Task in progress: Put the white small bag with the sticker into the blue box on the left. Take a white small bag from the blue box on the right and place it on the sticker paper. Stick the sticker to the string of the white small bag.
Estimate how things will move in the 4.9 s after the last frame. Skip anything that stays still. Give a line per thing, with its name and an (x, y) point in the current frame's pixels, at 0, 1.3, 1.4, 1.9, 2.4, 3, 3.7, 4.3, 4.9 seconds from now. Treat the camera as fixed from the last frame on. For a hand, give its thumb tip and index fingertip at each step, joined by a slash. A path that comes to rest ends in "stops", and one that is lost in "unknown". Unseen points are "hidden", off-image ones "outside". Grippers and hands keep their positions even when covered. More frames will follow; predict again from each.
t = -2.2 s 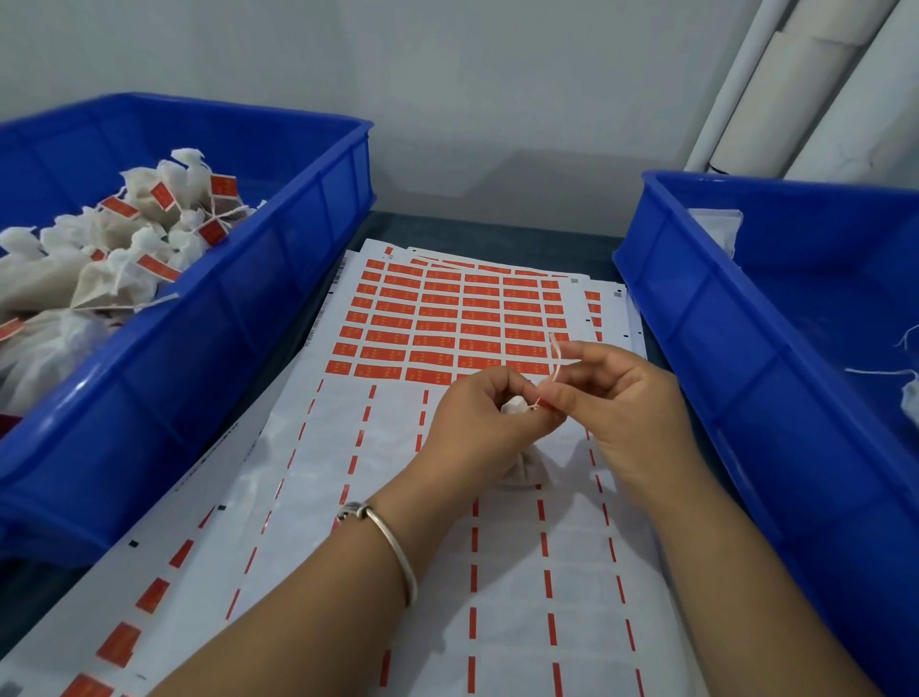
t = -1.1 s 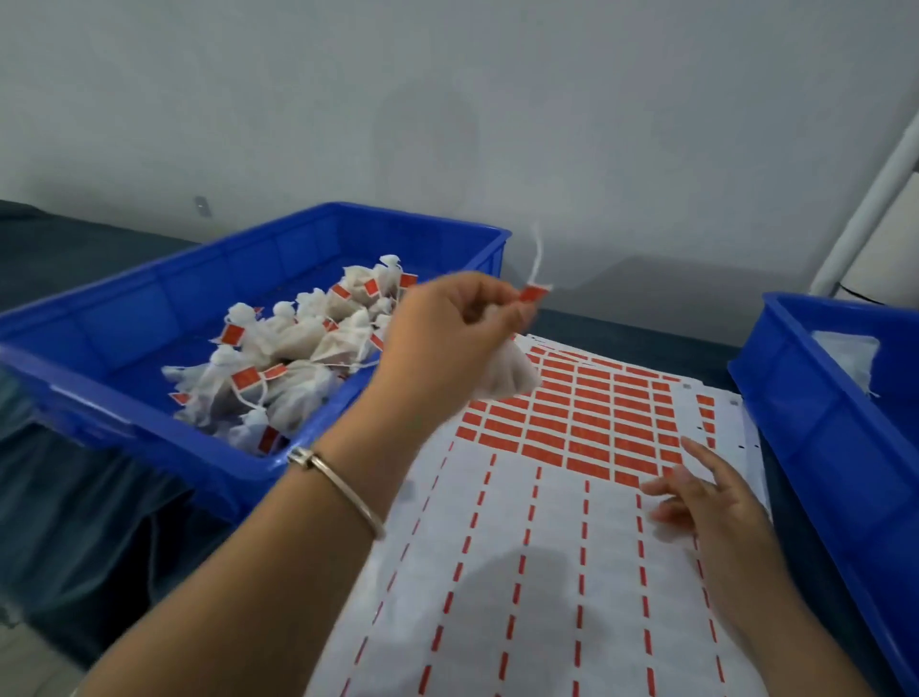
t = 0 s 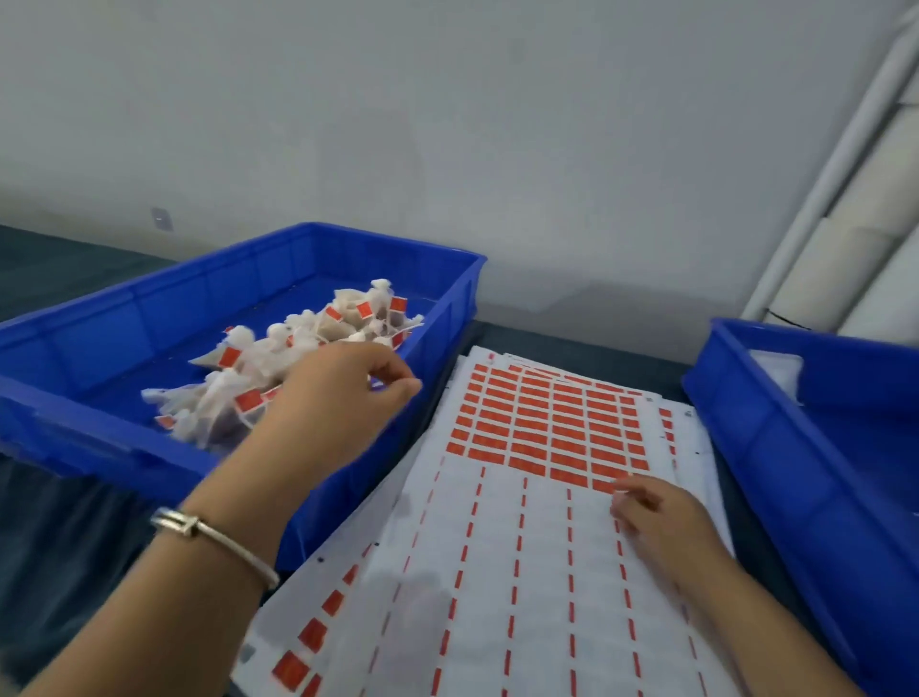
small white drawstring bag: hidden hidden hidden (838, 443) (725, 356) (637, 477) (657, 497) (629, 485) (627, 508)
left hand: (422, 377)/(419, 387) (643, 518)/(627, 475) (641, 518)/(625, 476) (640, 519)/(625, 480) (646, 512)/(623, 459) (620, 477)/(620, 460) (627, 474)/(632, 469) (579, 438)/(583, 435) (546, 419)/(556, 424)
right hand: (611, 496)/(605, 499) (765, 424)/(766, 433) (782, 436)/(780, 446) (843, 431)/(841, 401) (765, 330)/(763, 299) (662, 459)/(668, 444) (616, 475)/(614, 462) (619, 476)/(615, 485) (600, 505)/(597, 514)

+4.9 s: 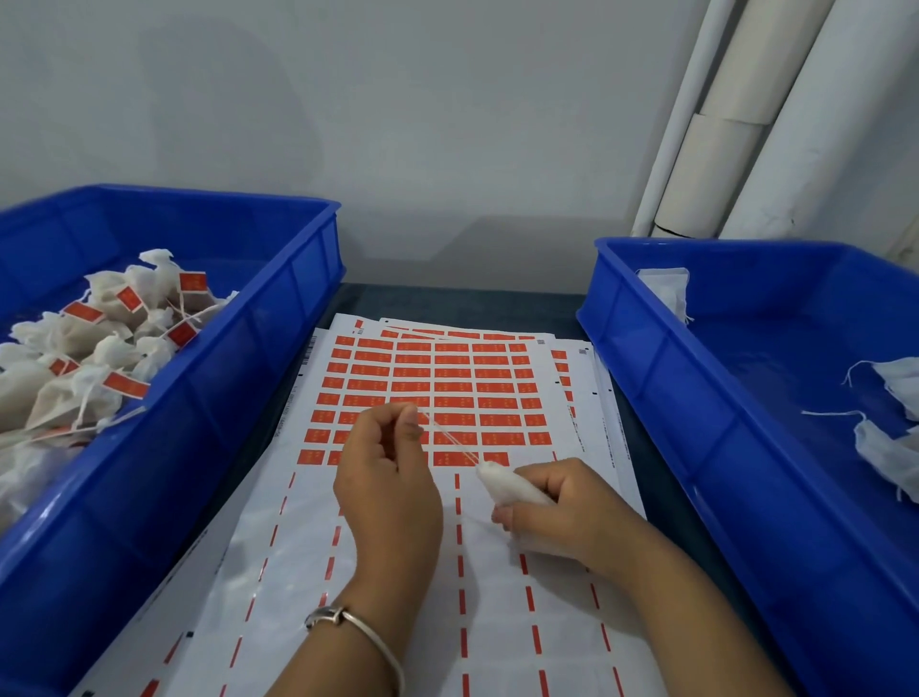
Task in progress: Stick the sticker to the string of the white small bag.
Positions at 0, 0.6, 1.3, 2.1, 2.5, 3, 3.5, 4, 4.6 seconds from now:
small white drawstring bag: (517, 497) (578, 463) (528, 488) (514, 480) (516, 480) (525, 469) (517, 491) stops
left hand: (406, 405)/(416, 413) (510, 469)/(511, 487) (516, 450)/(525, 454) (484, 441)/(500, 453) (484, 438)/(500, 456) (516, 470)/(501, 437) (491, 437)/(484, 448) (504, 445)/(522, 471) (511, 449)/(527, 448)
right hand: (488, 499)/(486, 509) (553, 430)/(542, 406) (490, 483)/(482, 491) (487, 471)/(485, 459) (490, 470)/(498, 461) (500, 452)/(501, 457) (501, 446)/(491, 452) (501, 465)/(500, 456) (508, 451)/(499, 435)

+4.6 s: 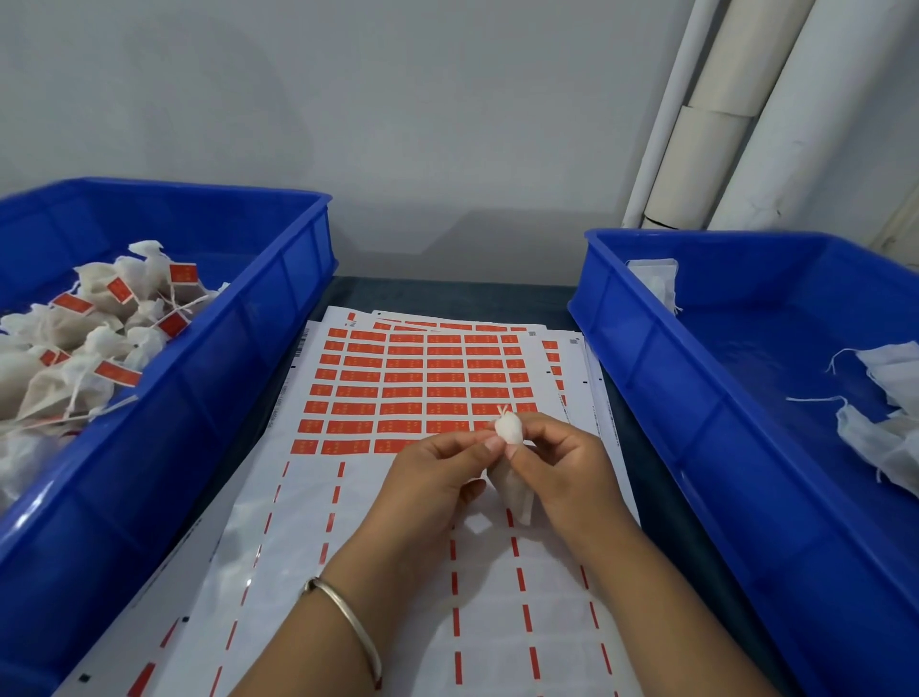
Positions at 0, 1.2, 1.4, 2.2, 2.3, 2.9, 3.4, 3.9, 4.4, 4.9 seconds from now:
small white drawstring bag: (513, 476) (520, 468) (514, 473) (519, 526) (522, 529) (546, 529) (553, 504) stops
left hand: (501, 434)/(517, 433) (480, 415)/(488, 437) (468, 409)/(473, 430) (433, 394)/(439, 412) (448, 397)/(454, 411) (479, 408)/(482, 424) (521, 450)/(488, 400) (513, 455)/(493, 415) (509, 441)/(498, 425) (499, 431)/(491, 429)
right hand: (498, 434)/(489, 419) (501, 422)/(500, 420) (490, 443)/(490, 441) (476, 476)/(454, 456) (477, 451)/(456, 461) (499, 447)/(493, 452) (541, 414)/(533, 417) (536, 419)/(527, 420) stops

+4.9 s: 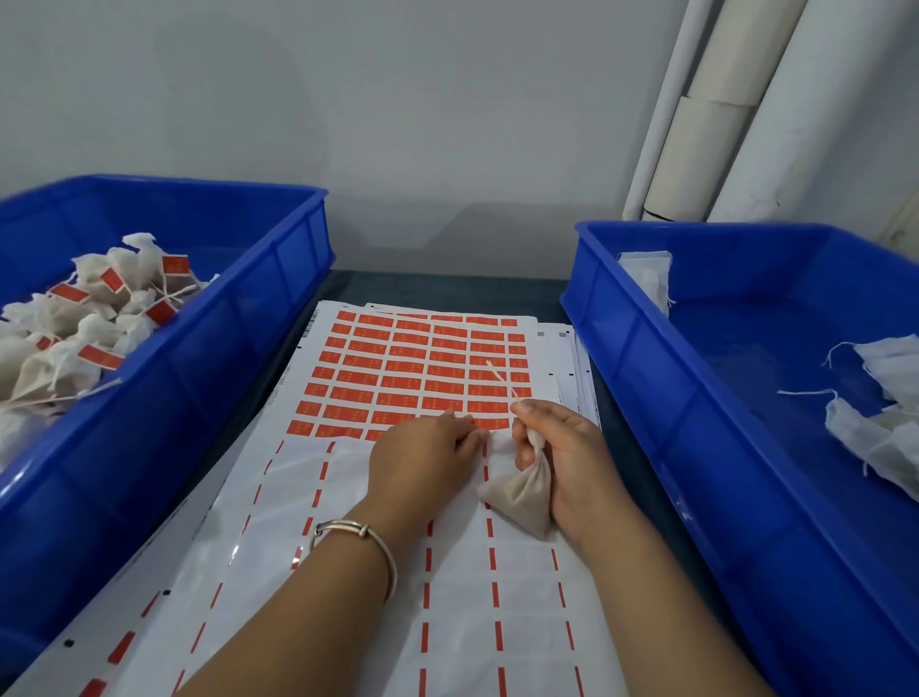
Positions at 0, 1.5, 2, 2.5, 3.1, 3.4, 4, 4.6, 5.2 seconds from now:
small white drawstring bag: (523, 493) (517, 494) (478, 477) (478, 476) (473, 479) (469, 474) (471, 484) (474, 488) (466, 489)
red sticker: hidden (434, 405) (472, 385) (500, 403) (497, 401) (507, 412) (513, 417) (506, 416) (513, 430)
left hand: (480, 418)/(475, 417) (421, 381)/(430, 396) (449, 377)/(467, 379) (478, 388)/(503, 401) (471, 381)/(492, 394) (488, 385)/(506, 404) (516, 416)/(510, 420) (516, 416)/(513, 425) (508, 406)/(521, 422)
right hand: (513, 404)/(505, 400) (505, 397)/(502, 404) (485, 397)/(477, 394) (513, 388)/(514, 392) (515, 389)/(519, 394) (520, 387)/(521, 391) (525, 385)/(523, 384) (517, 389)/(514, 390) (511, 393)/(507, 383)

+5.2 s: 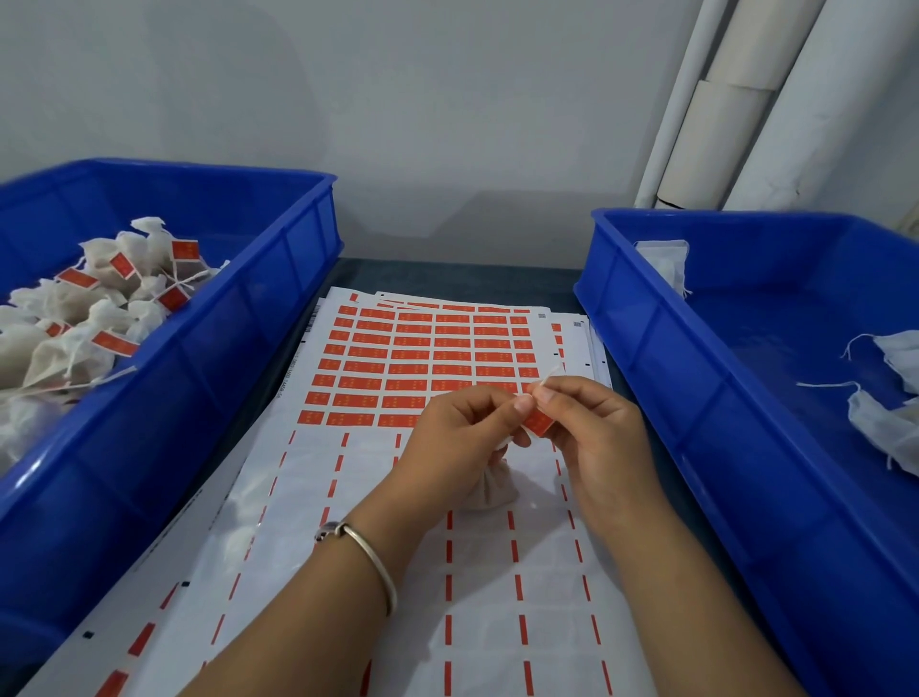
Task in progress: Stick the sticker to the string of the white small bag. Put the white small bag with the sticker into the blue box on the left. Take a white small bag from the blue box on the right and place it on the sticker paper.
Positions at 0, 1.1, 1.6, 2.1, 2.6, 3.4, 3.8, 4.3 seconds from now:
small white drawstring bag: (491, 481) (415, 450) outside outside outside hidden hidden hidden
red sticker: (538, 421) (461, 376) outside hidden hidden hidden hidden hidden
left hand: (533, 396)/(545, 414) (448, 360)/(448, 364) outside outside (326, 357)/(327, 353) (506, 444)/(496, 399) stops
right hand: (534, 383)/(532, 373) (493, 418)/(481, 392) (501, 410)/(479, 405) (494, 415)/(475, 419) (446, 406)/(442, 424) (676, 299)/(669, 298) (654, 302)/(662, 304) (713, 196)/(734, 189)

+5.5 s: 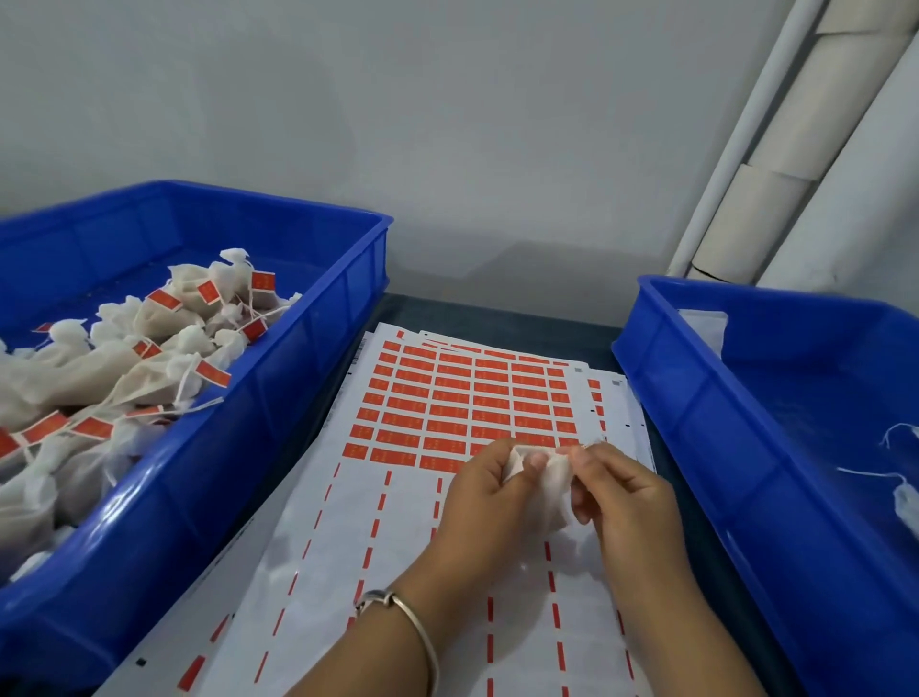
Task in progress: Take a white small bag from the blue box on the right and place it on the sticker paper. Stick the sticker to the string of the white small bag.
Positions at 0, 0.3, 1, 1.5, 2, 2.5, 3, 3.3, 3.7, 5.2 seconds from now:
small white drawstring bag: (544, 484) (530, 486) (546, 551) (525, 504) (558, 507) (594, 489) (534, 535) (534, 539) (530, 540) (543, 513)
left hand: (536, 444)/(545, 450) (577, 458)/(565, 462) (578, 494)/(594, 507) (538, 445)/(544, 455) (475, 415)/(480, 421) (555, 479)/(562, 479) (556, 478)/(571, 469) (546, 461)/(556, 450) (537, 451)/(545, 473) (527, 470)/(517, 431)
right hand: (571, 447)/(558, 455) (577, 460)/(559, 449) (577, 451)/(555, 445) (471, 502)/(484, 493) (543, 495)/(530, 468) (576, 456)/(569, 433) (515, 514)/(507, 505) (514, 507)/(496, 513) (496, 523)/(494, 517) (532, 457)/(526, 457)

